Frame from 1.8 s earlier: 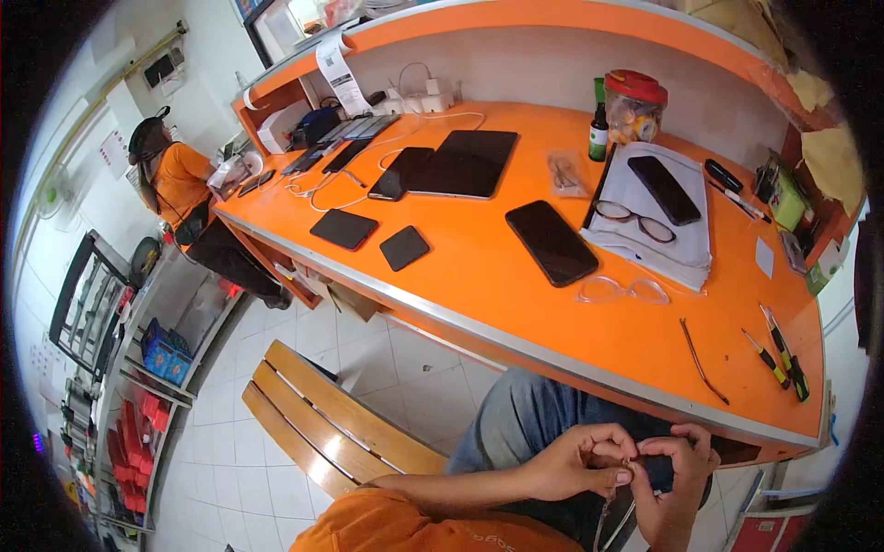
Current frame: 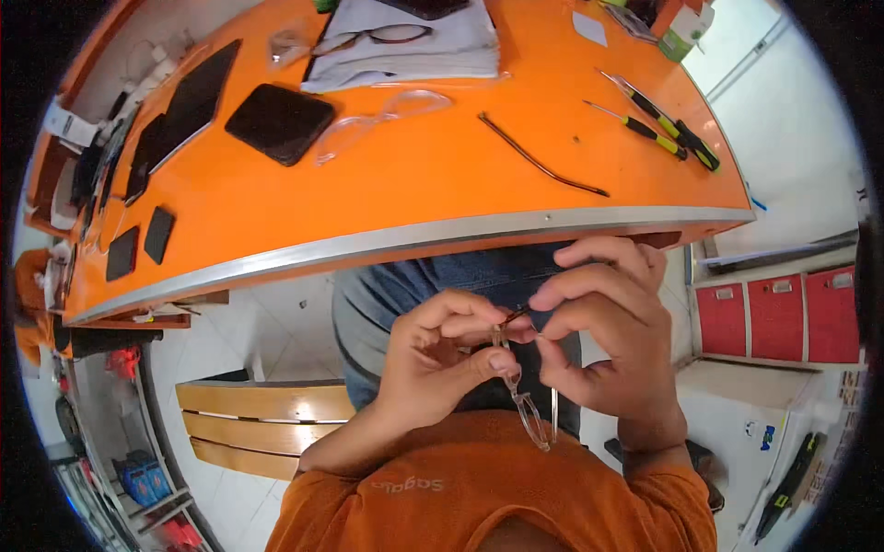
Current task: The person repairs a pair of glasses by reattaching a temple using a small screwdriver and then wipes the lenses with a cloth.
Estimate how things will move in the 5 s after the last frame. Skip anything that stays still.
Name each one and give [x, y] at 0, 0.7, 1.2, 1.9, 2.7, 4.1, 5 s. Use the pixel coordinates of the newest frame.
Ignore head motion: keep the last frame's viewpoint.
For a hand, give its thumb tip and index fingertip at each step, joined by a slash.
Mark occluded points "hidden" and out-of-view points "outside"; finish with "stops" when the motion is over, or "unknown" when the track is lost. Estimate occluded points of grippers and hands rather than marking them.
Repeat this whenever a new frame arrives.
clear glasses with one brown temple: [522, 397] [528, 392] [526, 397] [524, 410] [519, 420] [538, 434] [532, 426]
left hand: [508, 360]/[500, 320] [530, 376]/[522, 330] [532, 376]/[529, 334] [527, 372]/[523, 330] [512, 328]/[527, 321] [523, 356]/[521, 339] [520, 356]/[527, 338]
right hand: [552, 340]/[572, 340] [549, 357]/[564, 347] [558, 352]/[571, 351] [544, 363]/[545, 338] [545, 340]/[550, 327] [562, 350]/[551, 337] [563, 344]/[555, 321]

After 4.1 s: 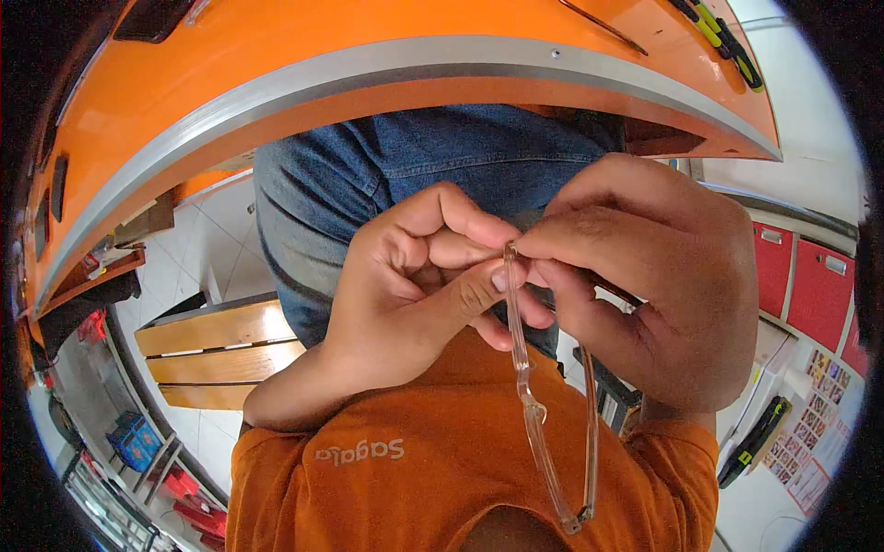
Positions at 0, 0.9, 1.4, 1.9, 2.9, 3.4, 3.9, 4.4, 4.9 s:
clear glasses with one brown temple: [529, 393] [519, 377] [470, 386] [443, 378] [413, 361] [393, 331] [414, 335] [423, 376] [426, 386]
longer black and yellow screwdriver: [704, 14] [704, 14] [704, 14] [704, 14] [704, 14] outside outside [650, 217] [651, 226]
left hand: [505, 268]/[503, 241] [500, 267]/[511, 240] [488, 275]/[505, 230] [489, 285]/[502, 264] [460, 271]/[466, 248] [439, 236]/[445, 209] [458, 234]/[465, 208] [485, 285]/[493, 256] [488, 296]/[502, 267]
right hand: [568, 263]/[553, 242] [566, 254]/[558, 217] [539, 279]/[541, 245] [536, 303]/[517, 282] [721, 123]/[736, 81] [697, 3]/outside outside [656, 256]/[642, 227] [655, 274]/[635, 239]

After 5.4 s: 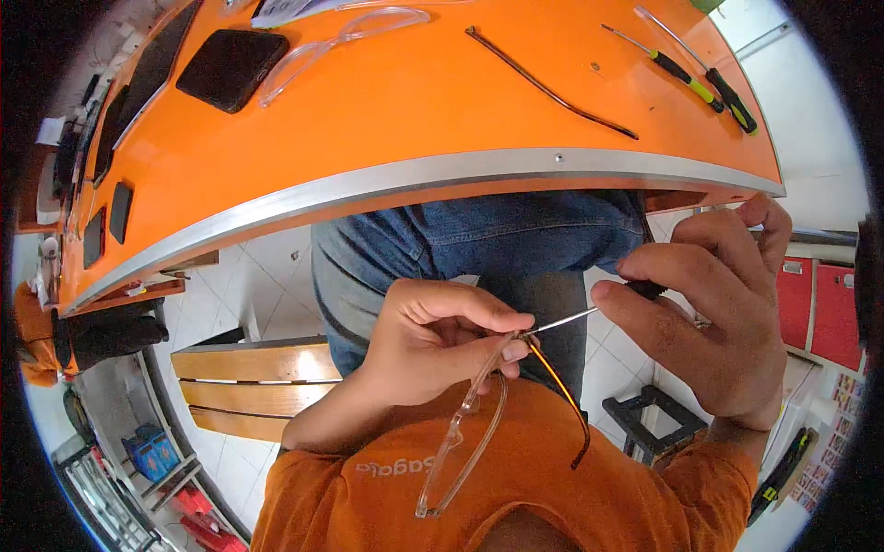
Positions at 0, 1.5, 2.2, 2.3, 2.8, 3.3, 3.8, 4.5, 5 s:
clear glasses with one brown temple: [459, 421] [491, 438] [495, 434] [495, 434] [500, 438] [506, 439] [507, 439] [503, 441] [500, 439]
longer black and yellow screwdriver: [644, 290] [621, 349] [629, 352] [631, 354] [628, 357] [622, 360] [614, 362] [608, 362] [598, 362]
left hand: [516, 352]/[526, 325] [528, 372]/[547, 357] [530, 370]/[549, 354] [530, 371]/[550, 356] [536, 376]/[551, 364] [538, 376]/[552, 368] [540, 377]/[556, 369] [539, 381]/[554, 373] [535, 376]/[548, 370]
right hand: [645, 327]/[621, 308] [666, 381]/[652, 343] [660, 383]/[672, 344] [652, 384]/[665, 346] [654, 388]/[673, 351] [644, 389]/[664, 353] [638, 399]/[655, 361] [622, 381]/[644, 343] [628, 378]/[654, 355]

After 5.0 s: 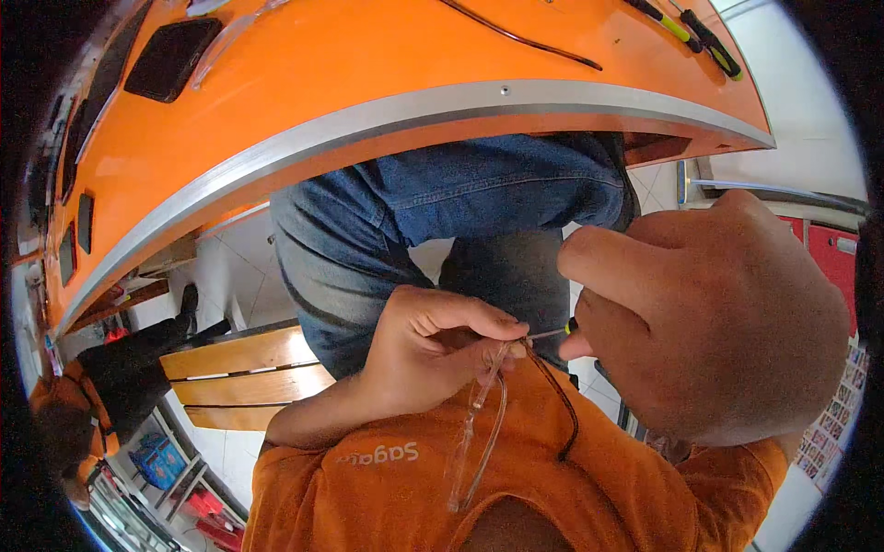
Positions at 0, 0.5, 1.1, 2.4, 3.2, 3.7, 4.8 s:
clear glasses with one brown temple: [474, 415] [472, 415] [472, 412] [468, 387] [454, 291] [455, 297] [451, 316]
longer black and yellow screwdriver: [572, 327] [575, 331] [542, 335] [584, 5] [584, 5] [584, 5] hidden
shorter black and yellow screwdriver: [648, 8] [648, 8] [648, 8] outside [516, 326] [502, 366] [516, 339]
left hand: [508, 344]/[521, 337] [506, 348]/[519, 342] [502, 340]/[517, 335] [444, 313]/[420, 282] [459, 346]/[434, 320] [460, 361]/[422, 312] [403, 352]/[394, 310]
right hand: [609, 344]/[637, 317] [597, 320]/[617, 296] [595, 317]/[613, 316] outside [461, 347]/[469, 309] [474, 345]/[471, 324] [516, 367]/[521, 329]

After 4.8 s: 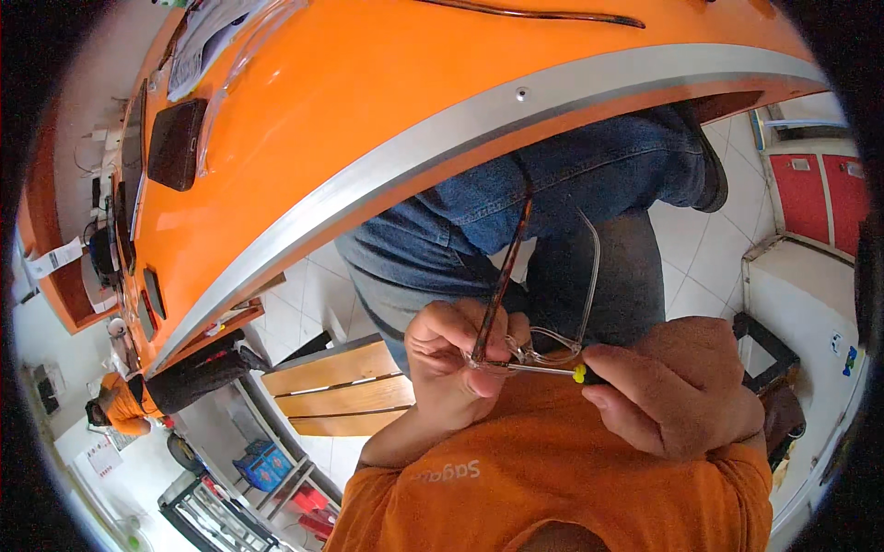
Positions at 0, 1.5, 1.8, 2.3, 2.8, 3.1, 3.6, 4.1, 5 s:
shorter black and yellow screwdriver: [591, 375] [606, 371] [606, 377] [608, 386] [597, 393] stops
left hand: [471, 397]/[462, 349] [475, 384]/[474, 355] [483, 390]/[473, 366] [488, 396]/[477, 362] [488, 406]/[468, 365] [455, 407]/[459, 359] [452, 404]/[466, 362] [445, 397]/[462, 359] [451, 394]/[465, 357]
right hand: [596, 394]/[598, 360] [618, 383]/[620, 354] [614, 391]/[625, 351] [618, 406]/[629, 359] [604, 416]/[611, 368] [603, 412]/[618, 363] [608, 408]/[615, 367] [606, 404]/[613, 360] [605, 396]/[610, 367]

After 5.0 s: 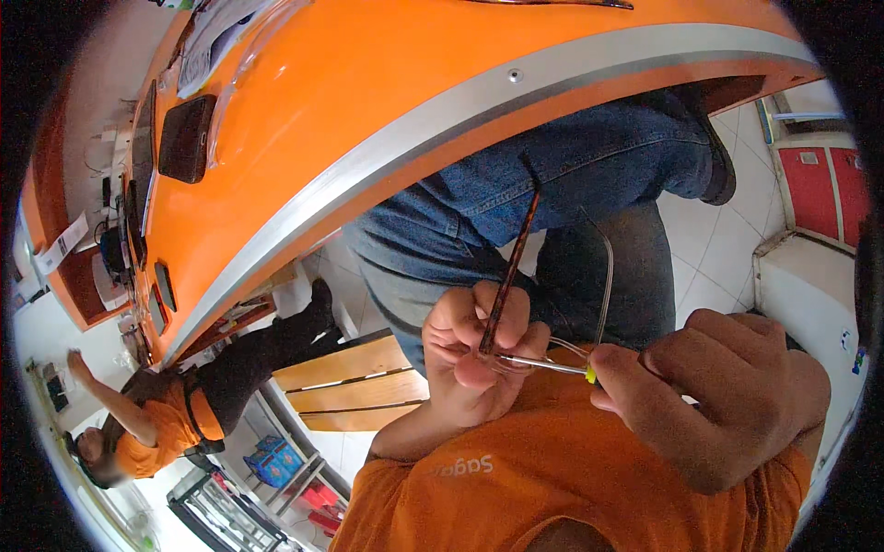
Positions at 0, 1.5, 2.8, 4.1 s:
shorter black and yellow screwdriver: [599, 375] [620, 382] [586, 388] [628, 377]
left hand: [455, 381]/[470, 345] [448, 384]/[469, 357] [473, 391]/[458, 363] [445, 372]/[465, 349]
right hand: [611, 385]/[615, 353] [617, 410]/[611, 390] [590, 417]/[591, 377] [617, 390]/[596, 361]

